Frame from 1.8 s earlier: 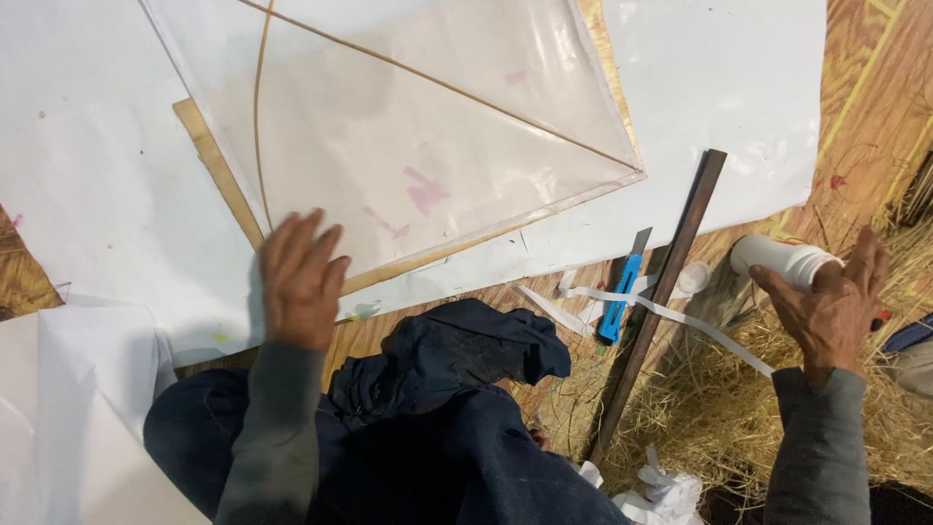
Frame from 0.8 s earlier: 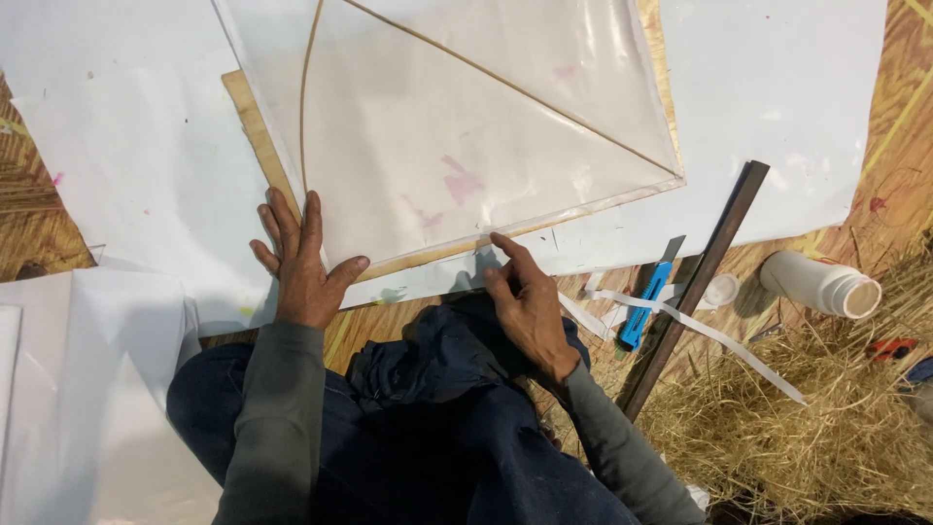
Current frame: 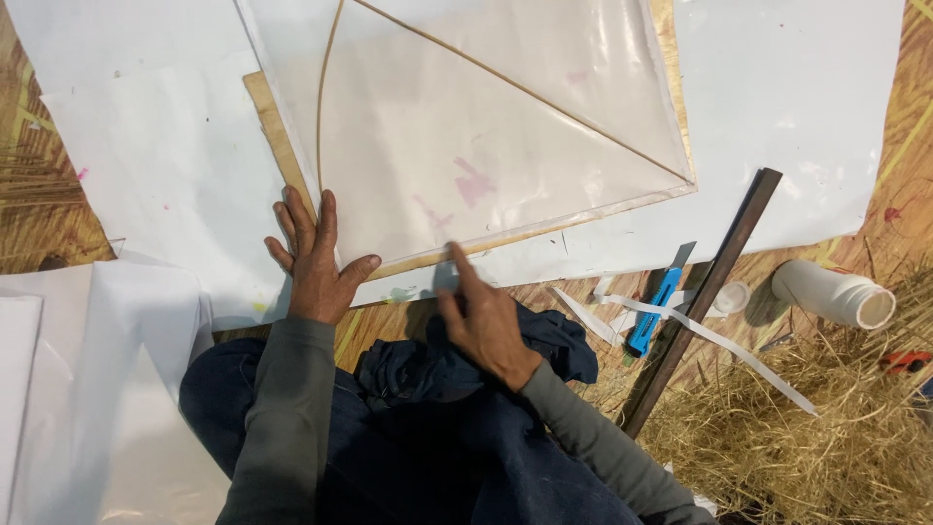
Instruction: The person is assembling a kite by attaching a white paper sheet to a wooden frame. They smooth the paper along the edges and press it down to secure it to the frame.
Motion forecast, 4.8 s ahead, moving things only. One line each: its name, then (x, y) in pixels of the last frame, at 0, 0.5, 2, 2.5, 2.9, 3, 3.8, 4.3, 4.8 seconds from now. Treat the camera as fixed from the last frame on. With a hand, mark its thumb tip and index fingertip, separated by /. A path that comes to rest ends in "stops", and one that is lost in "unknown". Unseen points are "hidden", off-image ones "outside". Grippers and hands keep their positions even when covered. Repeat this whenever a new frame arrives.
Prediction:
dark navy cloth rag: (437, 362) (437, 362) (437, 362) (437, 362) (437, 362) (437, 362) (437, 362) (437, 362) (491, 343)
left hand: (379, 255)/(327, 193) (379, 255)/(326, 192) (376, 255)/(324, 192) (376, 256)/(324, 192) (376, 254)/(325, 192) (377, 255)/(325, 192) (376, 257)/(325, 192) (369, 263)/(320, 196) (502, 372)/(501, 327)
right hand: (443, 295)/(452, 245) (448, 289)/(459, 242) (524, 263)/(548, 226) (485, 274)/(516, 233) (429, 294)/(443, 243) (473, 280)/(490, 233) (708, 255)/(727, 230) (736, 335)/(752, 312) (511, 353)/(514, 354)

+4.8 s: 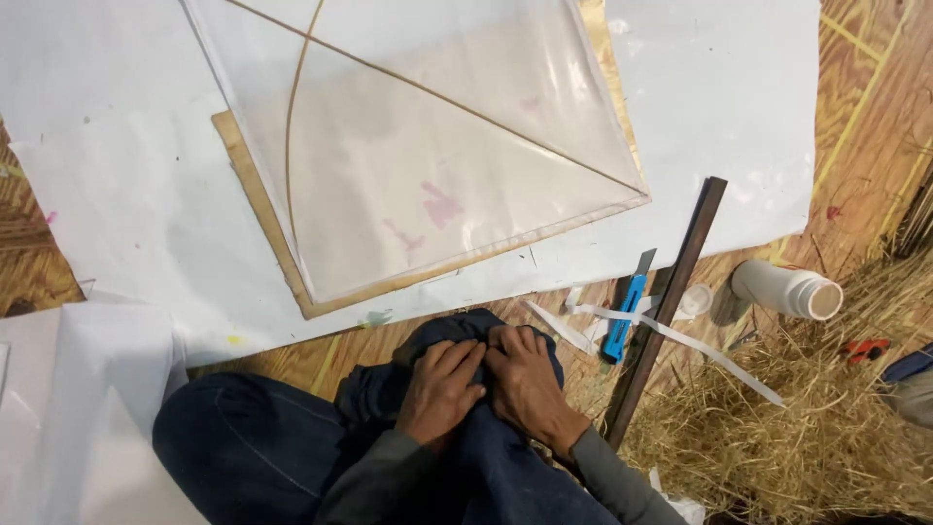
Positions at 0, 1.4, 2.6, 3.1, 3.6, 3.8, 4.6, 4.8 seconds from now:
dark navy cloth rag: (459, 350) (404, 382) stops
left hand: (482, 384)/(478, 339) (365, 278)/(320, 231) (308, 280)/(313, 244) stops
right hand: (488, 363)/(491, 365) (758, 297)/(814, 292) (394, 300)/(373, 274) (351, 316)/(335, 284) (329, 326)/(318, 296) (317, 326)/(309, 299) stops

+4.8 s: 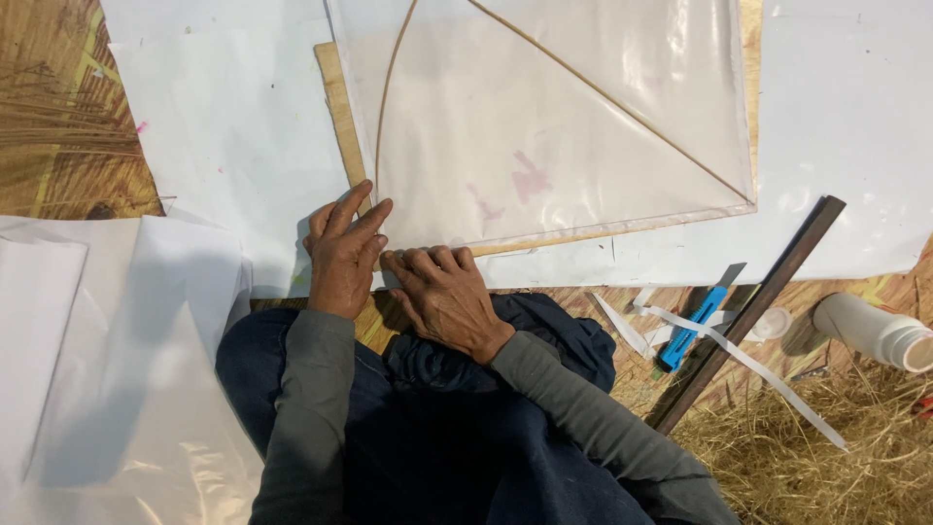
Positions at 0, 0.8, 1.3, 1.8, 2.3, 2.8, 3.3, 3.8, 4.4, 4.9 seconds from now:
right hand: (391, 288)/(387, 264) (507, 281)/(507, 250) (873, 343)/(917, 353) (862, 338)/(916, 353) (556, 299)/(561, 263) (483, 286)/(467, 249) (460, 284)/(441, 247) (433, 288)/(413, 257) (572, 287)/(570, 262) (879, 344)/(922, 352)

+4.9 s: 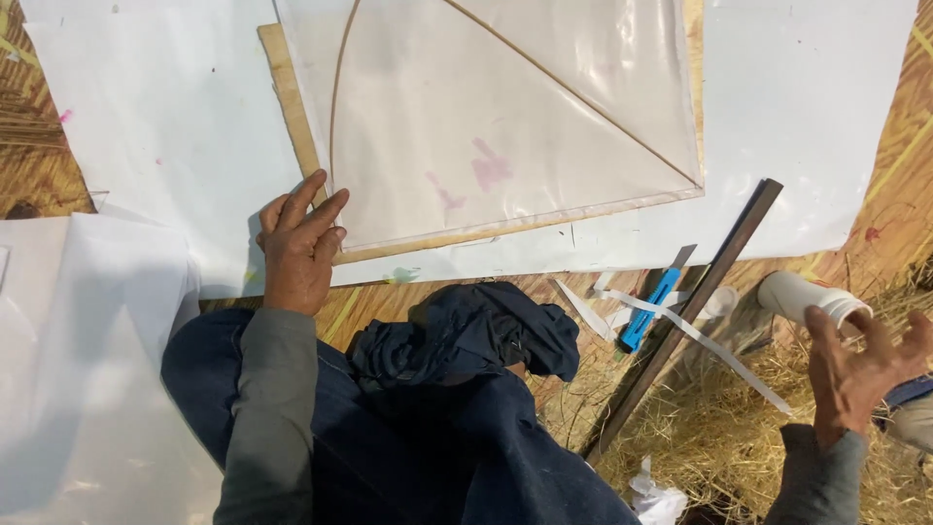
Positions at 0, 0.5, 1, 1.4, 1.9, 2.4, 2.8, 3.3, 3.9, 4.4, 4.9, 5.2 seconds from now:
left hand: (335, 228)/(344, 194) (335, 227)/(343, 193) (338, 226)/(345, 193) (337, 223)/(344, 190) (339, 224)/(344, 191) (339, 225)/(343, 191) (337, 223)/(341, 189) (338, 224)/(343, 191) (338, 225)/(344, 189) (340, 226)/(329, 188) (331, 217)/(313, 187) (344, 213)/(330, 192)
right hand: (815, 313)/(852, 318) (787, 304)/(882, 294) (612, 277)/(634, 263) (473, 266)/(456, 230) (444, 269)/(417, 241) (401, 274)/(370, 240) (391, 280)/(350, 247) (408, 280)/(371, 245) (386, 277)/(356, 254) (655, 229)/(664, 193) (713, 217)/(741, 176) (711, 209)/(733, 169)

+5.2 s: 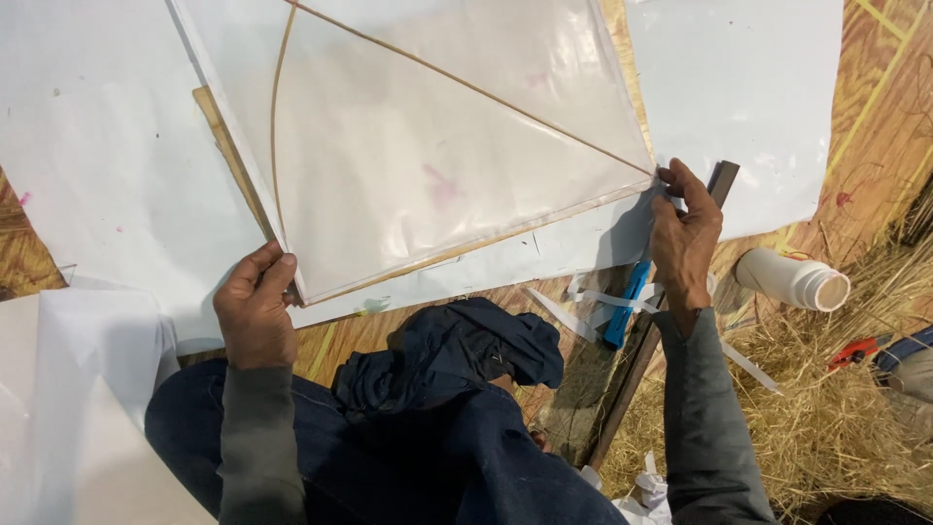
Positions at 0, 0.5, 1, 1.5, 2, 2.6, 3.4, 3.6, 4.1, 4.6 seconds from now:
white paper kite with wooden frame: (411, 117) (403, 119) (376, 121) stops
left hand: (292, 259)/(278, 240) (275, 255)/(267, 244) (238, 255)/(231, 243) (245, 248)/(219, 233) (533, 243)/(548, 209) (552, 227)/(556, 210) (549, 221)/(559, 209) stops
right hand: (658, 203)/(673, 162) (634, 229)/(682, 163) (571, 212)/(598, 180) (607, 200)/(618, 168) (619, 207)/(622, 162) (629, 194)/(635, 154) (626, 187)/(639, 151) (625, 184)/(646, 144) (631, 201)/(663, 168) (618, 194)/(660, 167)

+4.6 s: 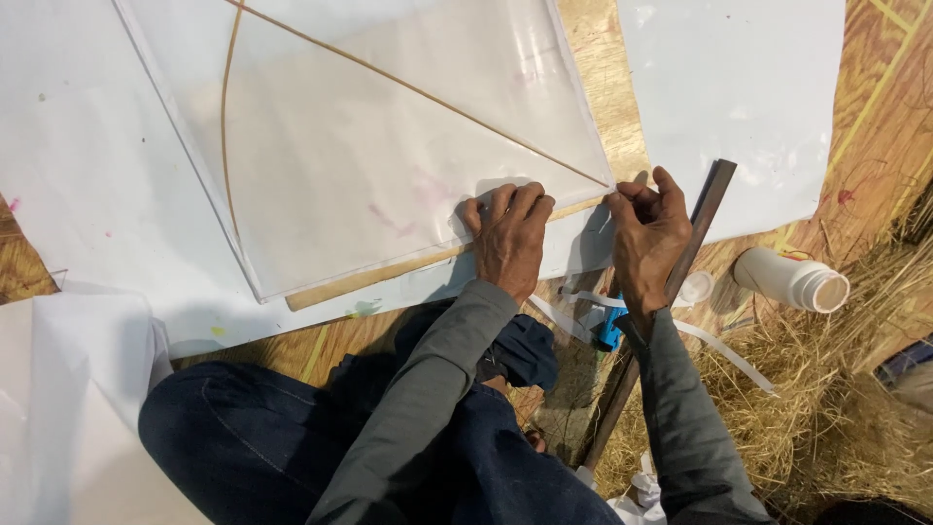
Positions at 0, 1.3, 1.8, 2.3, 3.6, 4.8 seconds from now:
left hand: (536, 222)/(550, 209) (538, 237)/(558, 207) (547, 239)/(566, 207) (535, 238)/(543, 198) (500, 220)/(506, 208) (449, 233)/(442, 226)
right hand: (611, 196)/(654, 168) (634, 181)/(689, 146) (595, 179)/(667, 144) (588, 180)/(658, 144) (516, 208)/(592, 162) (484, 271)/(475, 239)

